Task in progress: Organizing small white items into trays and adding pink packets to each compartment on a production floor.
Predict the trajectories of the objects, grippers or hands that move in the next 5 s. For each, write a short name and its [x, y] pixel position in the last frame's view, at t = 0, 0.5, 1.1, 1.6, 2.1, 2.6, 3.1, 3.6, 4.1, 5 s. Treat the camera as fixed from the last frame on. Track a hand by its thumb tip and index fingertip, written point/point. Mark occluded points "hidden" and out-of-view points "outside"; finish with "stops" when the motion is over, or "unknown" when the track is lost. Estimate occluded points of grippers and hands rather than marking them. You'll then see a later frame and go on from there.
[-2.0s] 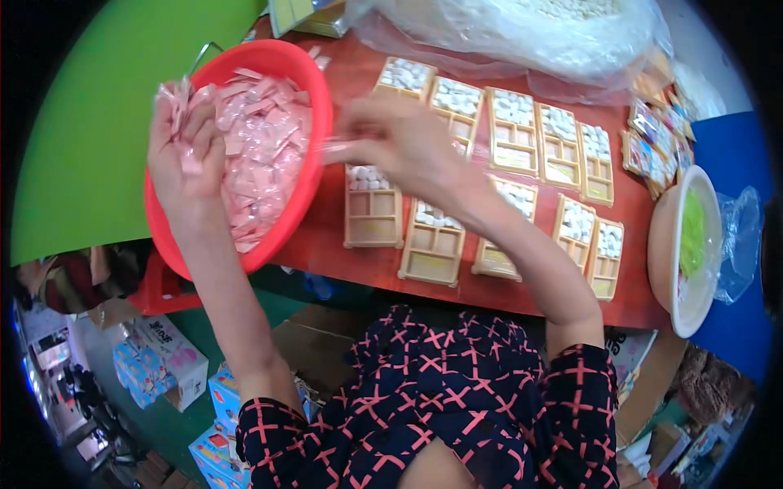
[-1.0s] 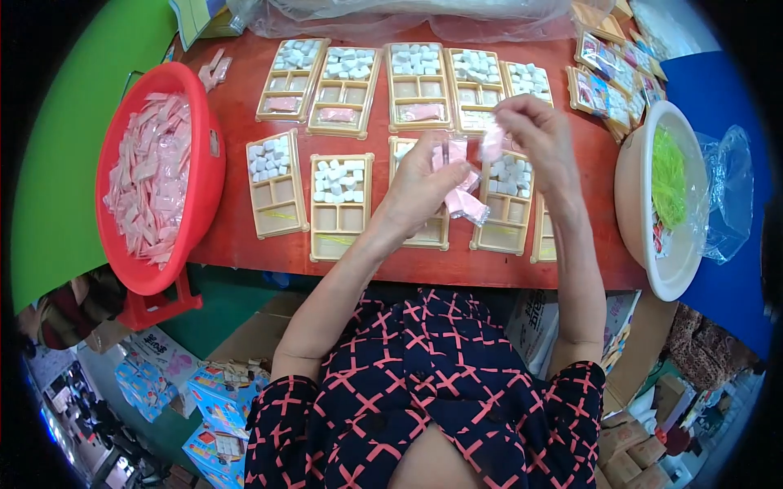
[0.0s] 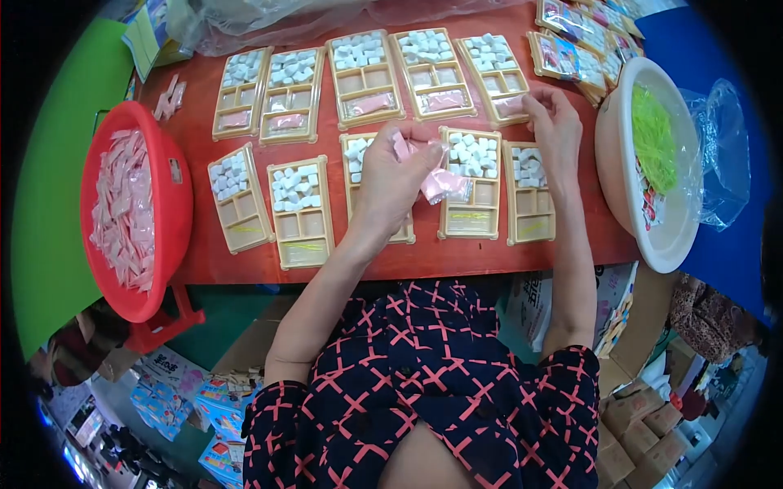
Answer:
bunch of pink packets: [431, 171] [431, 184] [449, 228] [398, 223] [309, 235] [276, 246] [269, 279] hidden hidden hidden
pink packet: hidden [531, 224] [540, 209] stops
pink packet: hidden hidden hidden hidden hidden [319, 208] [334, 217] [301, 252] stops
pink packet: hidden hidden hidden hidden hidden hidden hidden [256, 276] [234, 238] [239, 244]
left hand: [441, 146]/[432, 139] [448, 166]/[443, 151] [461, 223]/[461, 197] [409, 195]/[408, 186] [289, 205]/[320, 194] [261, 217]/[282, 207] [270, 266]/[287, 258] [279, 280]/[277, 259] [110, 243]/[92, 234] [247, 200]/[238, 190]
right hand: [532, 96]/[534, 95] [531, 221]/[530, 217] [536, 207]/[542, 199] [498, 213]/[503, 204] [417, 225]/[412, 213] [360, 197]/[359, 181] [333, 228]/[331, 213] [277, 243]/[270, 241] [264, 224]/[261, 215] [340, 117]/[330, 105]

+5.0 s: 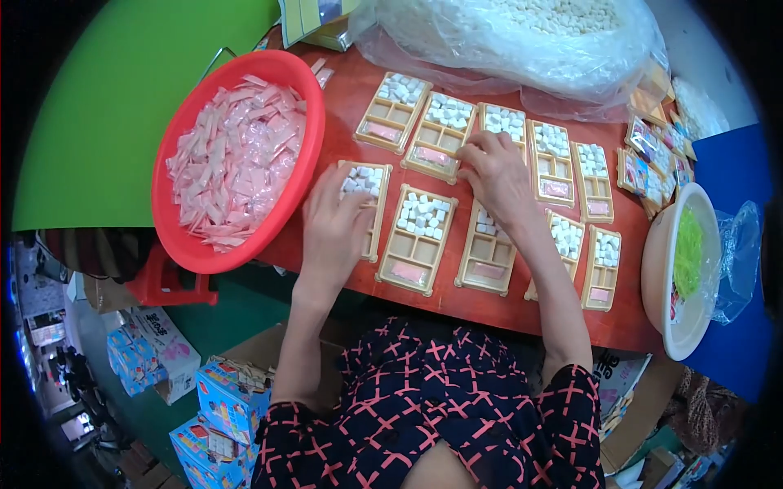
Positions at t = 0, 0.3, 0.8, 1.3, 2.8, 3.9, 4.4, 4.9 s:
bunch of strawberry sachets: hidden hidden hidden hidden hidden [671, 255] [506, 273] [499, 272]
strawberry sachet: hidden hidden hidden hidden hidden hidden [637, 215] [609, 207]
left hand: [365, 208]/[361, 195] [380, 157]/[375, 147] [441, 167]/[439, 155] [509, 192]/[508, 186] [649, 290]/[656, 280] [680, 263]/[677, 263] [527, 262]/[527, 258] [517, 264]/[521, 262]
right hand: [471, 171]/[468, 158] [461, 170]/[456, 165] [558, 183]/[555, 174] [556, 191]/[555, 185] [662, 290]/[662, 276] [691, 290]/[689, 283] [642, 215]/[645, 213] [623, 205]/[622, 197]

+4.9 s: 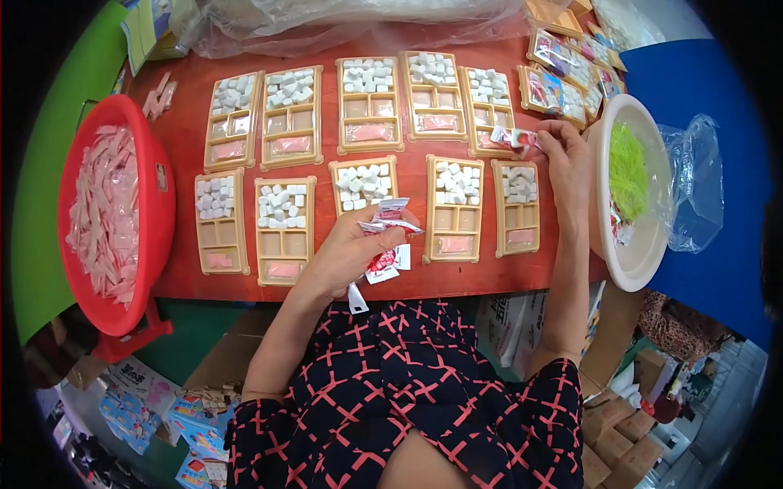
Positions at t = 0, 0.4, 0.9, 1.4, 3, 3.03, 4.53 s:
bunch of strawberry sachets: [387, 244] [362, 249] [357, 252] [372, 250] [285, 230] [282, 231] [387, 273]
strawberry sachet: [516, 138] [485, 123] [439, 114] [437, 123] stops
strawberry sachet: hidden hidden hidden hidden [311, 161] [310, 156] [288, 145]
left hand: [404, 231]/[412, 225] [380, 234]/[389, 225] [376, 237]/[385, 227] [389, 235]/[399, 225] [276, 199]/[293, 187] [272, 200]/[289, 189] [400, 232]/[408, 229]
right hand: [536, 133]/[534, 124] [500, 122]/[501, 107] [466, 115]/[463, 105] [510, 142]/[510, 135] [323, 158]/[327, 146] [323, 152]/[327, 141] [707, 200]/[708, 196]

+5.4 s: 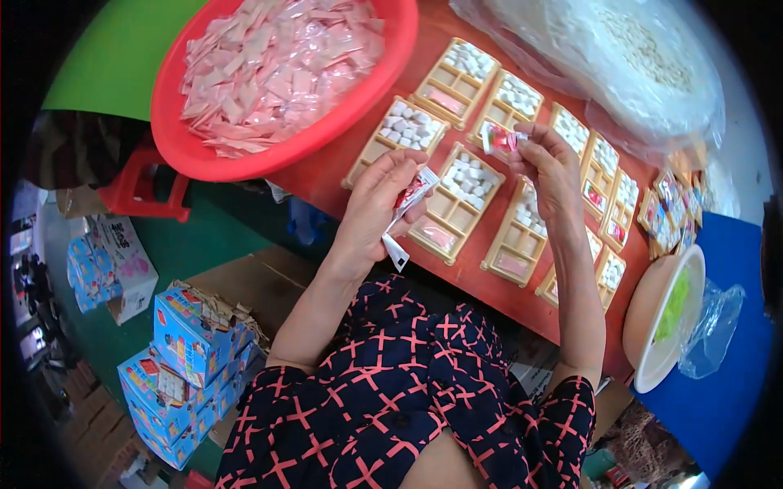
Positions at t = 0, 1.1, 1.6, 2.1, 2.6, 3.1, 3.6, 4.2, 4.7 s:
bunch of strawberry sachets: [412, 198] [344, 234] [383, 220] hidden hidden hidden hidden hidden hidden
strawberry sachet: [503, 141] [445, 95] stops
strawberry sachet: hidden [411, 171] [383, 184] stops
strawberry sachet: hidden hidden hidden [382, 228] [450, 227] [513, 264] [508, 259] stops
left hand: [412, 165]/[422, 159] [330, 198]/[324, 178] [361, 170]/[363, 160] [355, 157]/[363, 152] [439, 173]/[444, 163] [453, 229]/[463, 221] [478, 269]/[492, 267] [525, 297]/[541, 297] [569, 331]/[573, 332]
right hand: [520, 140]/[513, 125] [433, 170]/[427, 159] [397, 208]/[396, 197] [456, 235]/[458, 227] [463, 234]/[462, 228] [523, 284]/[527, 273] [606, 339]/[613, 331] [642, 323]/[647, 311] [665, 339]/[663, 341]

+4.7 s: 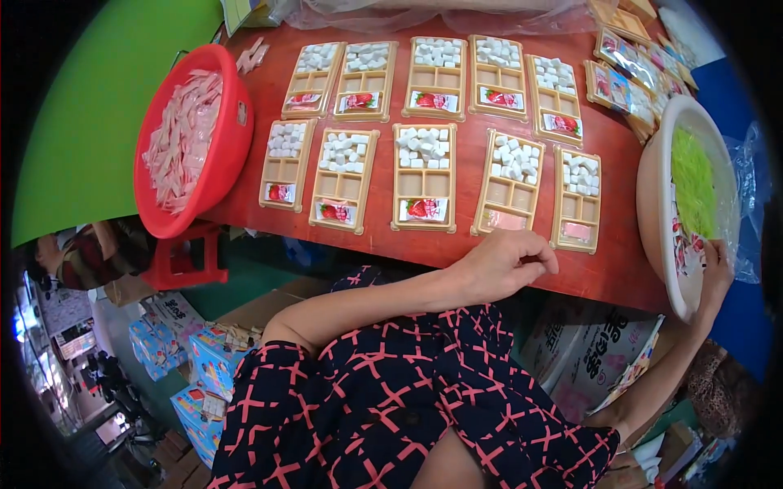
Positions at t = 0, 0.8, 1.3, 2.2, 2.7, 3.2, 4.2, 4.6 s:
strawberry sachet: hidden [671, 268] [609, 223] [583, 237] [579, 241] [579, 241] [579, 241] hidden
strawberry sachet: hidden [664, 227] [512, 235] [511, 238] [510, 247] [515, 220] stops
left hand: [541, 269]/[550, 269] [661, 230]/[656, 211] [521, 226]/[521, 229] [507, 228]/[517, 216] [499, 236]/[515, 223] [479, 244]/[500, 229] [494, 250]/[511, 231] [489, 235]/[482, 226]
right hand: [712, 245]/[711, 249] [681, 242]/[674, 237] [599, 223]/[609, 204] [597, 250]/[599, 245] [521, 256]/[532, 234] [542, 255]/[540, 238] [592, 255]/[592, 249] [586, 220]/[600, 203]

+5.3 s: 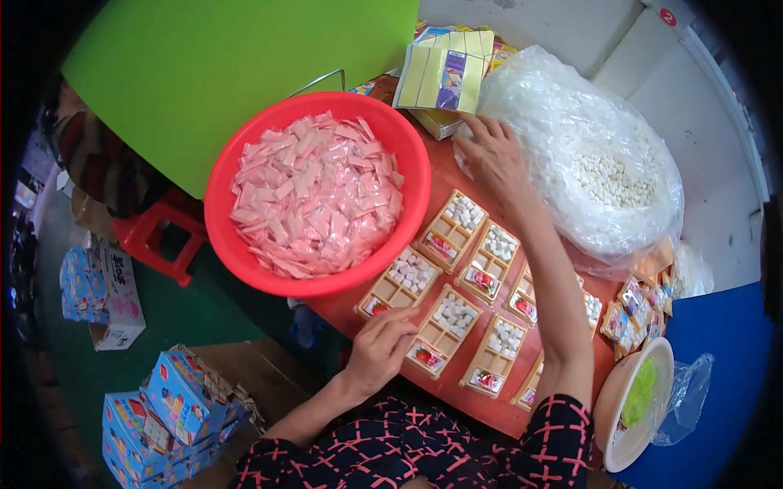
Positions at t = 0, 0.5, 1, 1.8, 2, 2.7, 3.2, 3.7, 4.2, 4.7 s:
yellow and purple printed sheet: [445, 71] [440, 70] [472, 52] [546, 63] [546, 63] [546, 63] [546, 63] [546, 63] hidden hidden
stack of clear plastic lids: [438, 121] [438, 121] [438, 121] [429, 103] [425, 94] [418, 100] [437, 98] [475, 92] [512, 282] [485, 370]
left hand: [407, 333]/[413, 330] [331, 298]/[331, 291] [341, 308]/[346, 297] [341, 319]/[346, 307] [343, 317]/[349, 307] [340, 301]/[347, 290] [342, 308]/[348, 298] [344, 302]/[351, 291] [376, 323]/[382, 318] [490, 375]/[490, 370]
right hand: [475, 153]/[470, 138] [470, 85]/[482, 86] [490, 69]/[501, 68] [421, 117]/[450, 98] [424, 110]/[452, 96] [416, 117]/[440, 93] [435, 112]/[460, 96] [472, 99]/[470, 99] [514, 301]/[510, 260] [488, 399]/[484, 346]

